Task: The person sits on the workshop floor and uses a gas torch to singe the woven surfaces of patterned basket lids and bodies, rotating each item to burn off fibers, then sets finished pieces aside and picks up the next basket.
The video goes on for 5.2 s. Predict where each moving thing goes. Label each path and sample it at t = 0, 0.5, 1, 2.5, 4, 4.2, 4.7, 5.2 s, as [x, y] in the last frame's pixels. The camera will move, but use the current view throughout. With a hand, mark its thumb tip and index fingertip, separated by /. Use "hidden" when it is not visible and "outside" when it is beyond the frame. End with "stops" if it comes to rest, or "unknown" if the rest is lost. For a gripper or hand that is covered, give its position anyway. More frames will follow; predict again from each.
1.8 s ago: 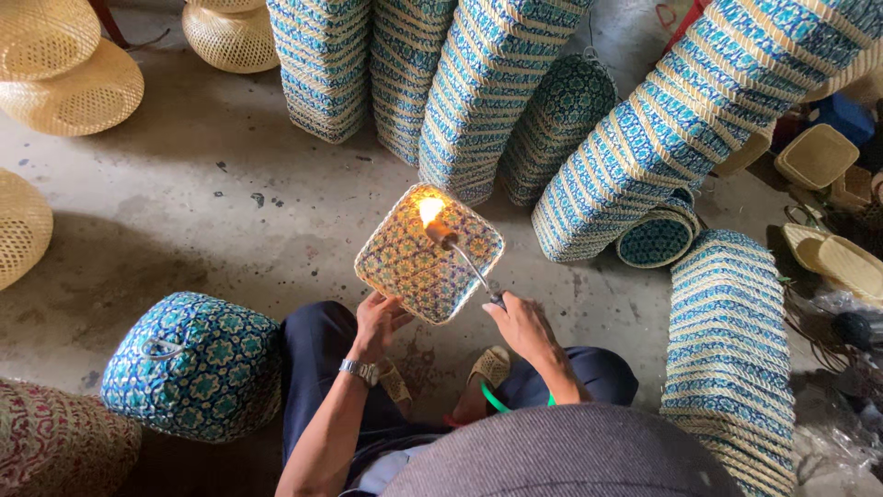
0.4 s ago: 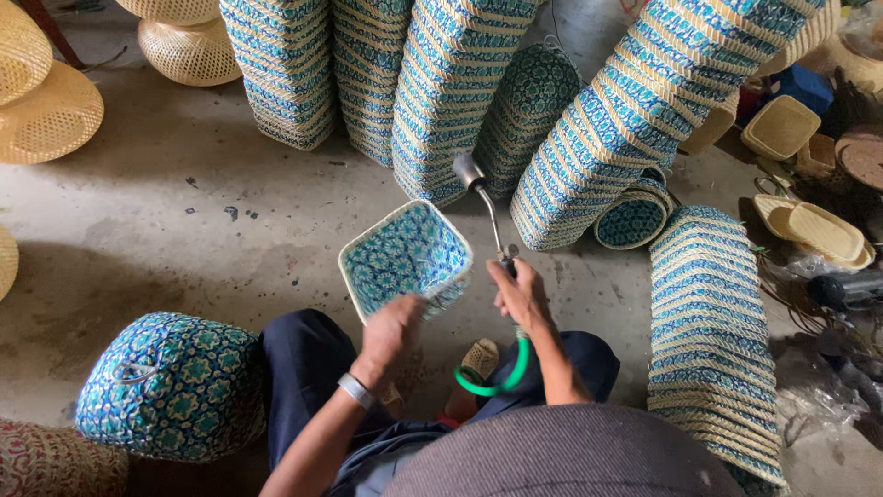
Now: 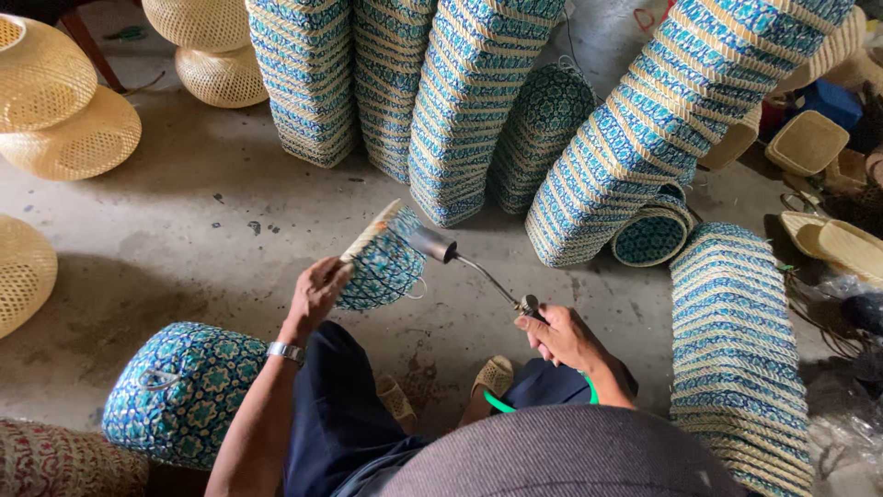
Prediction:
gas torch with green hose: [486, 276] [487, 262] [471, 264] [483, 264] [455, 267] [478, 249] [449, 268] [447, 289]
blue patterned woven lid with loop handle: [378, 260] [356, 257] [349, 265] [334, 227] [363, 249] [371, 251] [365, 254] [347, 245]
left hand: [348, 270]/[344, 270] [304, 257]/[307, 259] [291, 257]/[292, 255] [293, 267]/[317, 245] [329, 275]/[337, 269] [336, 280]/[339, 274] [345, 278]/[351, 268] [336, 273]/[337, 260]
right hand: [523, 317]/[532, 332] [524, 304]/[540, 320] [523, 298]/[537, 310] [521, 314]/[534, 331] [496, 306]/[507, 317] [501, 291]/[515, 305] [486, 306]/[499, 317] [488, 327]/[506, 327]

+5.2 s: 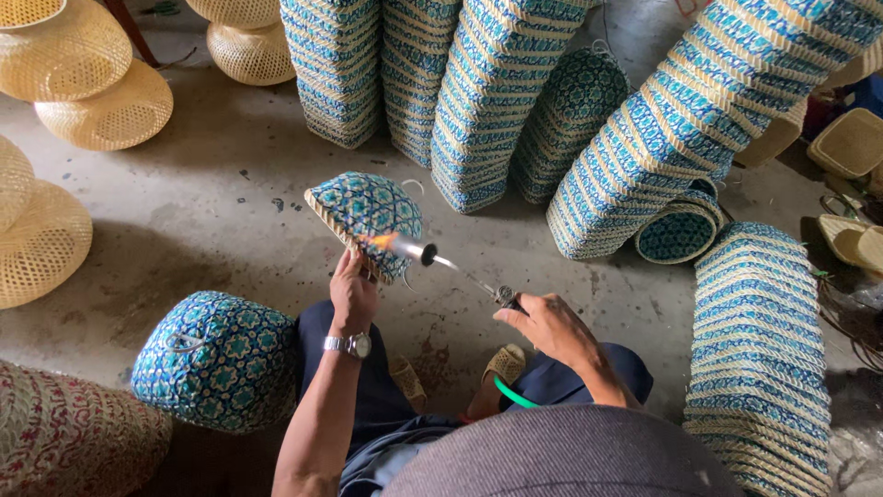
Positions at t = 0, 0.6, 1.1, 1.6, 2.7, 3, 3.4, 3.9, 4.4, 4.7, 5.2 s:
gas torch with green hose: [464, 273] [473, 272] [483, 261] [508, 261] [502, 270] [491, 266] [520, 239] [471, 261] [515, 236] [501, 233] [514, 238]
blue patterned woven lid with loop handle: [366, 225] [351, 222] [352, 222] [353, 203] [360, 214] [363, 218] [362, 234] [359, 214] [185, 270] [201, 338] [225, 340]
left hand: [354, 252]/[356, 240] [323, 256]/[330, 241] [320, 259]/[328, 248] [305, 238]/[317, 225] [300, 220]/[307, 211] [318, 219]/[322, 213] [288, 229]/[302, 221] [325, 240]/[330, 232] [158, 347]/[145, 322] [172, 401]/[167, 380] [188, 386]/[150, 400]
right hand: [503, 313]/[520, 315] [501, 309]/[519, 323] [509, 307]/[522, 323] [537, 302]/[547, 322] [537, 304]/[550, 323] [529, 299]/[542, 315] [553, 276]/[566, 295] [515, 297]/[518, 307] [539, 278]/[538, 284] [529, 274]/[525, 276] [540, 280]/[537, 282]

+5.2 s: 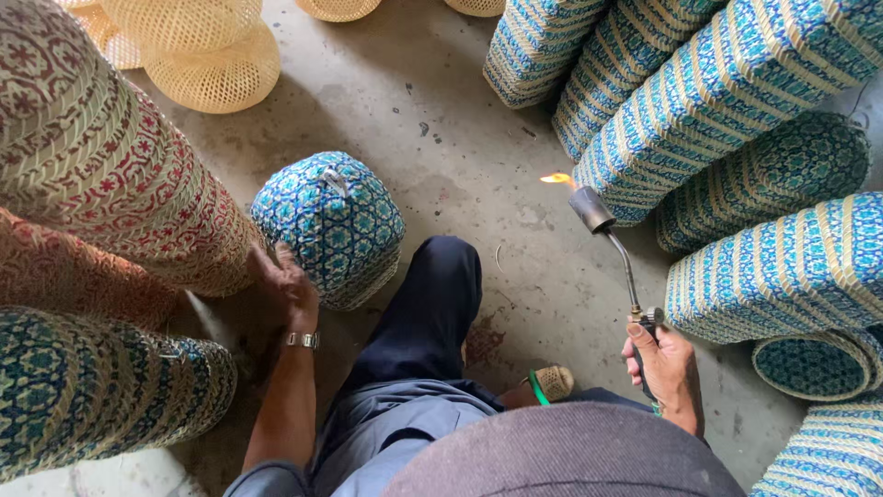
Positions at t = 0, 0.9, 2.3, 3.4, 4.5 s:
gas torch with green hose: [629, 271] [618, 269] [543, 248] [468, 172] [473, 195]
long stack of nested blue woven lids: [814, 480] [814, 480] [814, 480] outside [699, 402]
short stack of nested blue woven lids: [844, 429] [844, 429] [844, 429] [859, 473] [871, 478]
left hand: [285, 237]/[253, 232] [343, 204]/[318, 171] [508, 291]/[519, 294] [514, 297]/[521, 297] [464, 233]/[478, 230]
right hand: [634, 326]/[626, 326] [624, 322]/[617, 321] [505, 295]/[527, 285] outside [583, 308]/[581, 293]

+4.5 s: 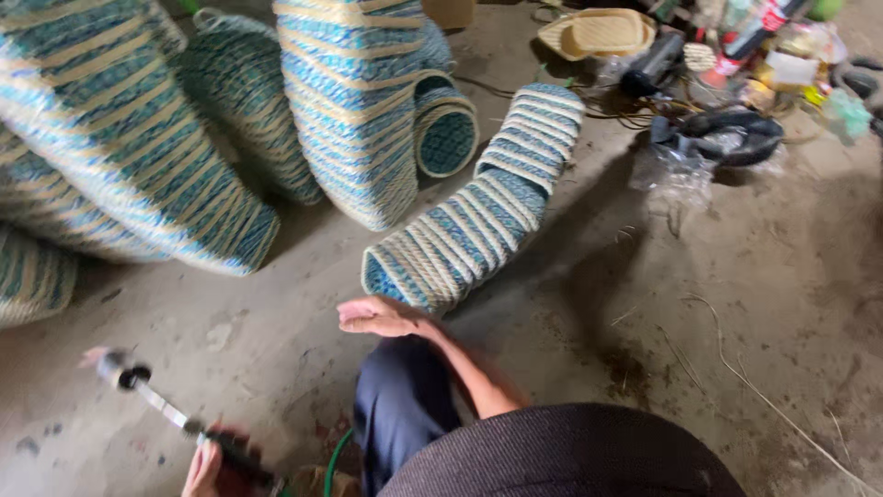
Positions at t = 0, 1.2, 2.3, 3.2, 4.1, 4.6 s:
gas torch with green hose: [168, 409] [272, 285] [299, 309] [307, 321] [282, 324] [271, 332]
blue patterned woven lid with loop handle: hidden hidden [312, 380] [327, 388] [149, 405] [122, 436]
long stack of nested blue woven lids: [453, 248] [452, 251] [360, 310] stops
left hand: [216, 430]/[223, 403] [422, 283]/[421, 290] [343, 377]/[347, 379] [356, 384]/[362, 399] [51, 465]/[84, 457] outside
right hand: [338, 330]/[330, 314] [310, 361]/[317, 329] [335, 350]/[345, 328] [317, 365]/[339, 341] [350, 334]/[375, 331] [348, 335]/[356, 318]

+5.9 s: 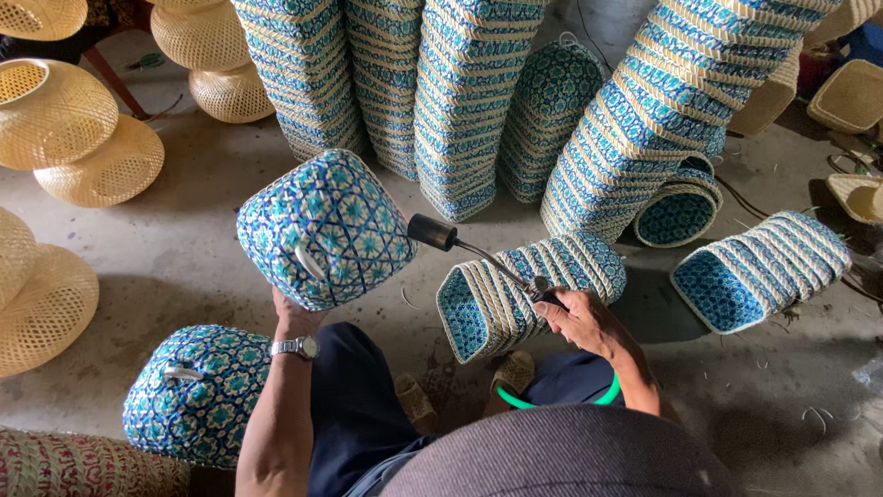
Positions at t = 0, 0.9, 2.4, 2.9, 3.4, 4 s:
gas torch with green hose: [494, 262] [479, 269] [487, 249] [470, 270] [477, 282] [485, 275]
blue patterned woven lid with loop handle: [327, 229] [331, 222] [360, 256] [373, 247] [356, 244] [345, 235]
left hand: [280, 264]/[308, 247] [291, 264]/[305, 248] [297, 251]/[303, 275] [330, 271]/[339, 270] [323, 276]/[330, 264] [306, 277]/[317, 262]
right hand: [538, 305]/[554, 323] [521, 314]/[536, 330] [527, 288]/[549, 308] [516, 303]/[535, 318] [520, 320]/[536, 336] [523, 313]/[544, 333]

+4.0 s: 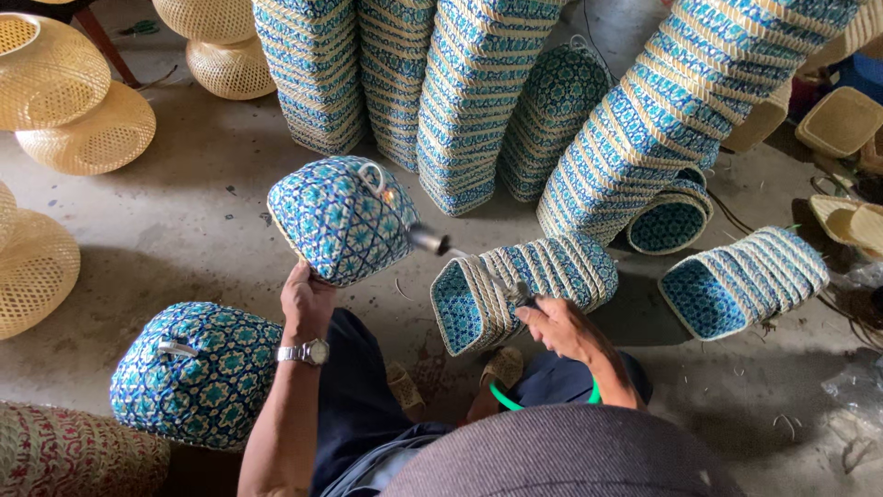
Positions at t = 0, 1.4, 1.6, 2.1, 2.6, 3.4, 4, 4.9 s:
gas torch with green hose: [483, 269] [477, 239] [494, 236] [501, 235] [501, 212] [498, 201] [500, 209] [513, 190]
blue patterned woven lid with loop handle: [342, 221] [378, 229] [343, 205] [345, 194] [366, 209] [390, 222] [400, 224] [441, 291]
left hand: [300, 260]/[312, 246] [368, 261]/[367, 252] [354, 268]/[362, 250] [354, 273]/[358, 254] [361, 289]/[368, 267] [380, 300]/[387, 280] [398, 300]/[404, 276] [416, 318]/[404, 288]
right hand: [518, 309]/[537, 330] [520, 278]/[537, 290] [535, 278]/[553, 287] [534, 275]/[559, 287] [533, 248]/[552, 263] [525, 235]/[547, 247] [524, 255]/[540, 262] [502, 257]/[517, 261]

